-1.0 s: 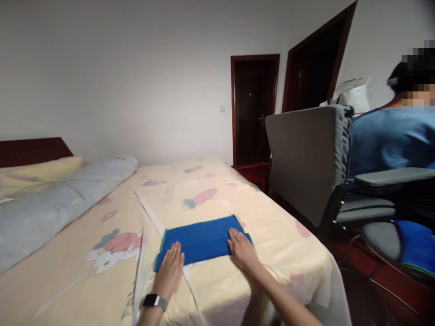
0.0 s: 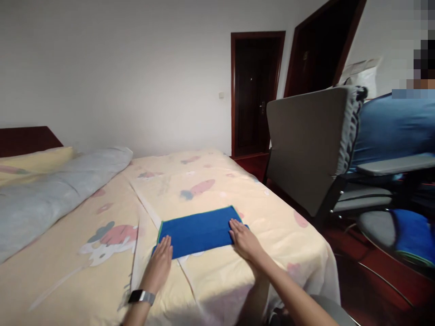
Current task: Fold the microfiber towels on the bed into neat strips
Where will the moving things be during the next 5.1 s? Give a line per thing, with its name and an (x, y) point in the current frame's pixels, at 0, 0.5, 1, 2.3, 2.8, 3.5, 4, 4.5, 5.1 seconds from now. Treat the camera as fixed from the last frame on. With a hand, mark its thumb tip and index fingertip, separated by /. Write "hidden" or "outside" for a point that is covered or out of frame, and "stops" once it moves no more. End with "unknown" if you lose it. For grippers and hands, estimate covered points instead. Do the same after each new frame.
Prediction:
left hand: (173, 250)/(174, 237) (199, 245)/(201, 231) (168, 256)/(169, 241) (162, 227)/(160, 224) (162, 232)/(158, 228) (199, 247)/(205, 233) (172, 260)/(176, 241) (203, 251)/(206, 234) (172, 257)/(175, 240)
right hand: (229, 233)/(227, 223) (204, 240)/(202, 228) (236, 232)/(234, 221) (239, 209)/(236, 210) (241, 217)/(240, 210) (198, 249)/(196, 234) (241, 236)/(234, 224) (201, 250)/(197, 235) (233, 236)/(231, 223)

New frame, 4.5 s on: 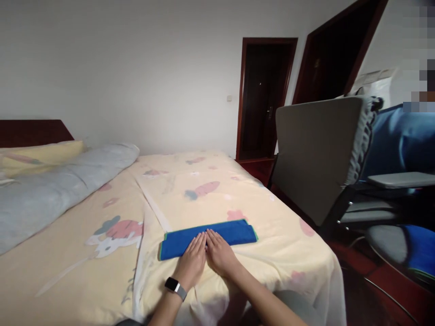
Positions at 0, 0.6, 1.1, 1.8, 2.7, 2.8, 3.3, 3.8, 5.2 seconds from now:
blue towel with green trim: (207, 235) (207, 235) (207, 235) (207, 235) (207, 235) (207, 235) (207, 235) (206, 237) (206, 221)
left hand: (206, 251)/(211, 233) (176, 254)/(179, 237) (205, 248)/(210, 231) (197, 239)/(196, 222) (189, 255)/(192, 237) (204, 253)/(206, 236) (175, 257)/(180, 240) (166, 255)/(176, 245) (175, 223)/(170, 227)
right hand: (204, 249)/(201, 235) (237, 238)/(235, 225) (204, 246)/(203, 232) (224, 230)/(220, 217) (226, 241)/(221, 228) (210, 249)/(204, 234) (241, 242)/(236, 228) (250, 243)/(236, 228) (242, 215)/(246, 218)

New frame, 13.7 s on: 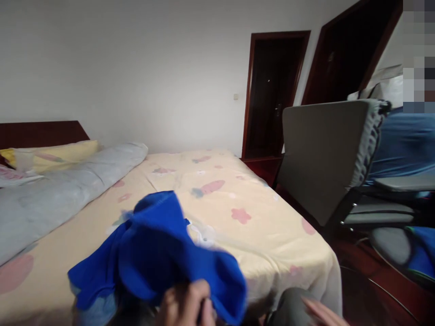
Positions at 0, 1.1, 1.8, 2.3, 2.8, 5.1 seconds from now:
plain blue microfiber towel: (173, 254) (222, 288) (262, 283) (235, 251) (221, 233) (211, 218)
left hand: (193, 290)/(198, 287) (198, 279)/(195, 289) (225, 228)/(229, 215) unknown

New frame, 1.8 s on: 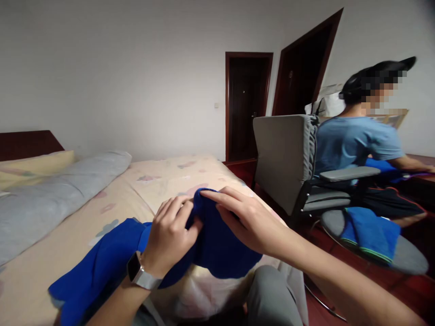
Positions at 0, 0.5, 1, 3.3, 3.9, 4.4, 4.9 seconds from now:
plain blue microfiber towel: (214, 243) (202, 229) (194, 220) (196, 218) (199, 203) (211, 239) (217, 258)

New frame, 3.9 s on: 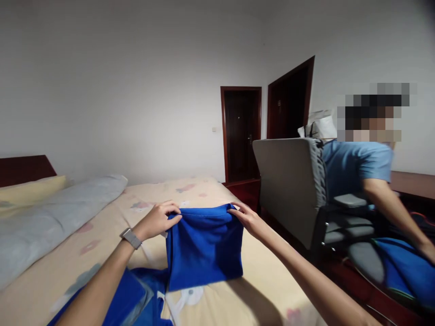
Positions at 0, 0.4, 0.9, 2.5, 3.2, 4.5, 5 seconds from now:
plain blue microfiber towel: (205, 246) hidden hidden (223, 295) (210, 259) (210, 267) (210, 267)
left hand: (181, 215)/(182, 218) (191, 253)/(193, 256) (158, 292)/(161, 287) unknown
right hand: (238, 215)/(228, 210) (273, 235)/(263, 226) (320, 256)/(311, 247) (286, 262)/(279, 253) (223, 223)/(220, 221) (232, 272)/(231, 258) (218, 291)/(216, 272)

